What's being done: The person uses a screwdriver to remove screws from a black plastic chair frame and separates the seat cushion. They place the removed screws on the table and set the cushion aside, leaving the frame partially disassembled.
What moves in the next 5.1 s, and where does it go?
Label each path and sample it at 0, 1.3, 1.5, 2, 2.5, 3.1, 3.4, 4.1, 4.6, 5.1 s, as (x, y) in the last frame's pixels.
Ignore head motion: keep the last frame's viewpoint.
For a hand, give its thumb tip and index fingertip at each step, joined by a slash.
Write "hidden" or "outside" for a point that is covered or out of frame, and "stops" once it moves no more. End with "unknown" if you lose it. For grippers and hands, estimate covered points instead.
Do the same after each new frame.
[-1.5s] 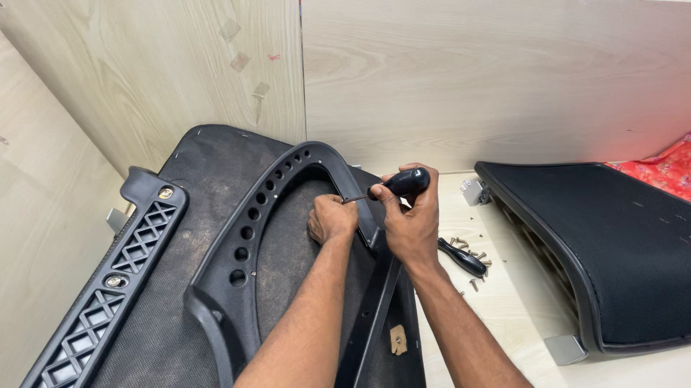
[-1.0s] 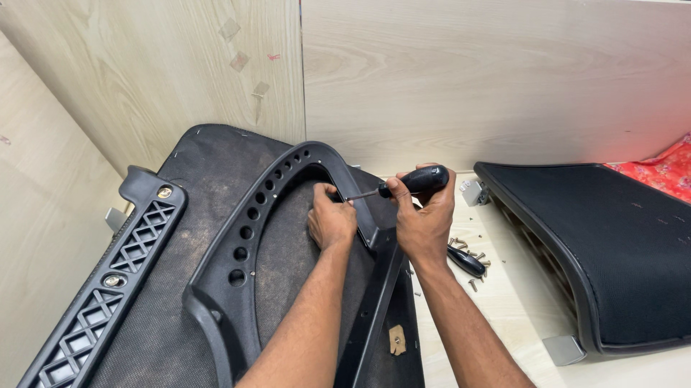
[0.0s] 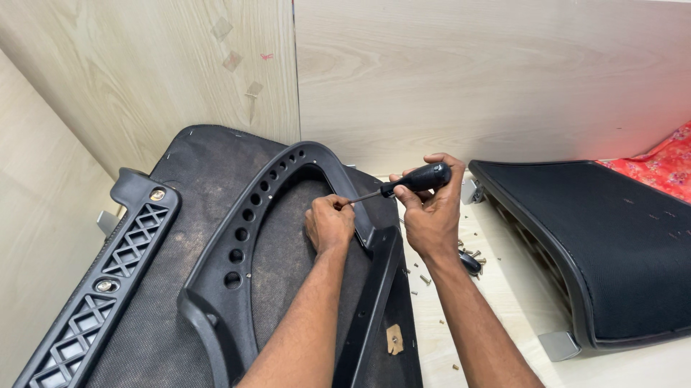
black-handled screwdriver: (408, 182) (397, 185) (394, 185) (387, 184) (385, 178) (387, 179) (389, 179) (391, 181) (384, 177) (385, 175)
left hand: (348, 206)/(349, 204) (352, 207)/(332, 197) (352, 209)/(333, 198) (348, 203)/(344, 199) (359, 204)/(349, 212) (354, 207)/(344, 210) stops
right hand: (396, 188)/(427, 157) (391, 196)/(410, 164) (387, 195)/(407, 164) (390, 195)/(408, 154) (389, 182)/(406, 154) (384, 184)/(412, 156) (396, 186)/(408, 159) (392, 178)/(402, 147) (396, 179)/(401, 138) (394, 183)/(411, 131)

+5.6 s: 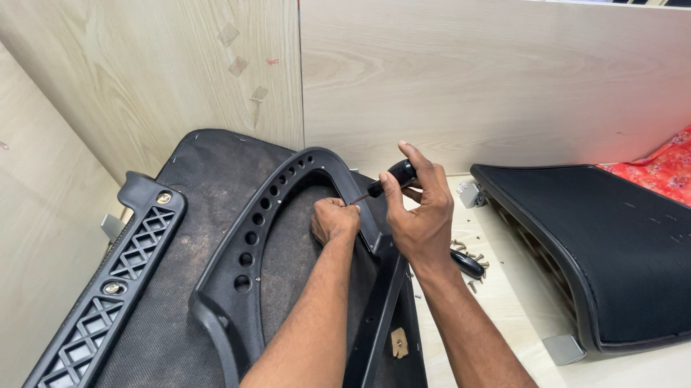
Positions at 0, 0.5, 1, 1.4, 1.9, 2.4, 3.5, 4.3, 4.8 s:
left hand: (357, 210)/(348, 209) (356, 209)/(346, 209) (393, 203)/(346, 205) (377, 223)/(332, 206) stops
right hand: (385, 179)/(399, 145) (393, 181)/(397, 142) (410, 180)/(426, 136) (405, 183)/(413, 139) (377, 175)/(390, 145) (377, 178)/(386, 140) (390, 178)/(406, 138) (393, 178)/(415, 130) (399, 176)/(413, 152)

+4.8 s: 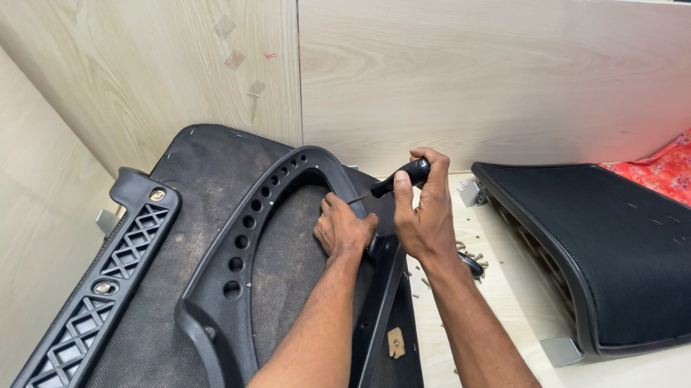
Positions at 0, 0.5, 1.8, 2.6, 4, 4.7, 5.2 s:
black-handled screwdriver: (394, 180) (390, 182) (395, 176) (399, 176) (395, 175) (397, 176) (409, 178)
right hand: (399, 174)/(414, 150) (378, 176)/(398, 157) (403, 174)/(416, 139) (398, 175)/(407, 159) (400, 169)/(412, 128) (395, 173)/(400, 155) (413, 165)/(421, 157)

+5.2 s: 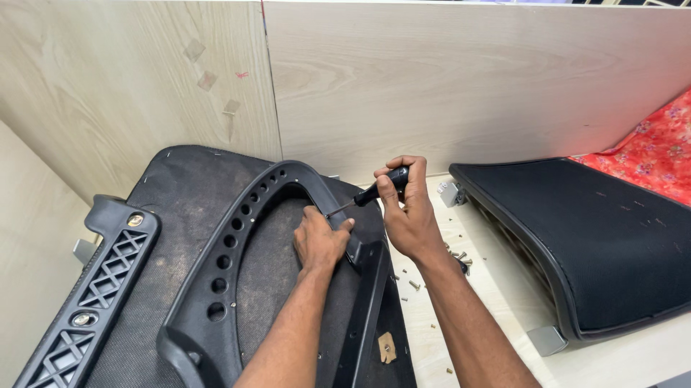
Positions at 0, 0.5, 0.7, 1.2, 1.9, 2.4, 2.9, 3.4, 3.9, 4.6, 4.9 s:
black-handled screwdriver: (378, 188) (377, 194) (370, 192) (360, 184) (355, 185) (357, 186) (366, 185) (362, 185) (366, 187) (363, 186) (351, 187)
black plastic armrest frame with round holes: (245, 213) (236, 226) (236, 231) (247, 214) (242, 227) (242, 229) (242, 229) (241, 227) (242, 232) stops
left hand: (351, 222)/(317, 216) (342, 217)/(330, 205) (341, 212)/(337, 207) (340, 210)/(338, 210) (337, 214)/(337, 214) (333, 212)/(339, 216) (335, 213)/(340, 215) (333, 212)/(338, 215) (336, 217)/(339, 221) stops
right hand: (380, 175)/(388, 166) (373, 195)/(388, 173) (365, 192)/(378, 171) (354, 175)/(364, 168) (353, 188)/(352, 164) (351, 185)/(362, 160) (362, 186)/(370, 158) (354, 179)/(372, 158) (393, 143)/(378, 172) (386, 135)/(385, 174) (381, 139)/(361, 169)

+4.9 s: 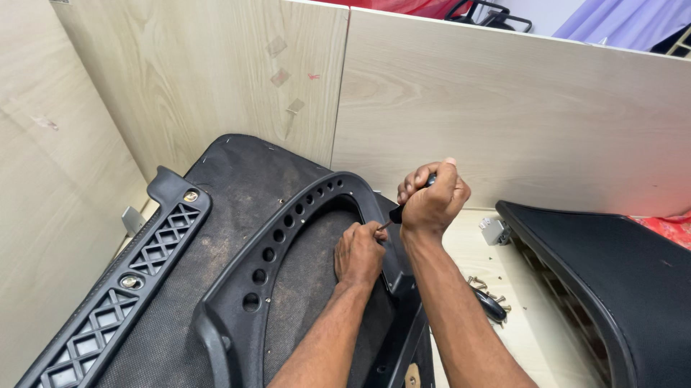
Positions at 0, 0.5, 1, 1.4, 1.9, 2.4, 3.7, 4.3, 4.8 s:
black-handled screwdriver: (408, 203) (419, 200) (418, 200) (427, 206) (416, 202) (421, 206) (491, 215) (495, 258) (473, 258)
right hand: (450, 160)/(422, 186) (442, 158)/(434, 188) (476, 155)/(435, 184) (477, 165)/(455, 188) (446, 151)/(440, 185) (465, 158)/(443, 181) (503, 203)/(524, 185) (492, 258)/(520, 265) (471, 273)/(475, 268)

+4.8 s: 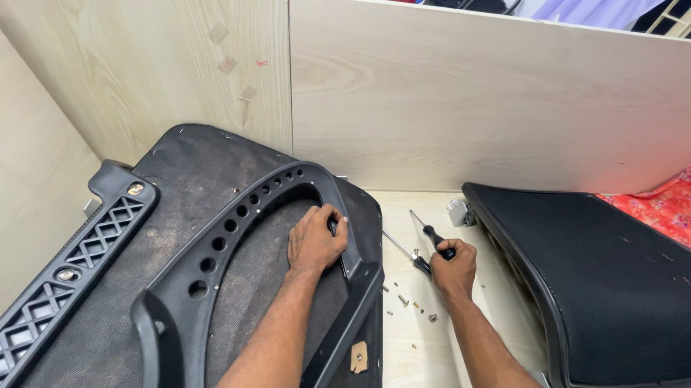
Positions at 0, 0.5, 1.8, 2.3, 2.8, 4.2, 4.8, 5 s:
black-handled screwdriver: (436, 239) (444, 246) (456, 240) stops
black plastic armrest frame with round holes: (241, 216) (265, 223) stops
left hand: (344, 223)/(338, 221) (434, 215)/(426, 203) (428, 260)/(421, 243) (434, 282)/(418, 273) (434, 284)/(418, 274) (425, 307)/(418, 287) (409, 323)/(402, 298) (407, 333)/(399, 317)
right hand: (436, 254)/(440, 249) (443, 262)/(449, 243) (397, 291)/(406, 276) (401, 315)/(415, 279) (389, 312)/(394, 292) (401, 334)/(417, 292) (418, 335)/(417, 311) (422, 324)/(422, 306)

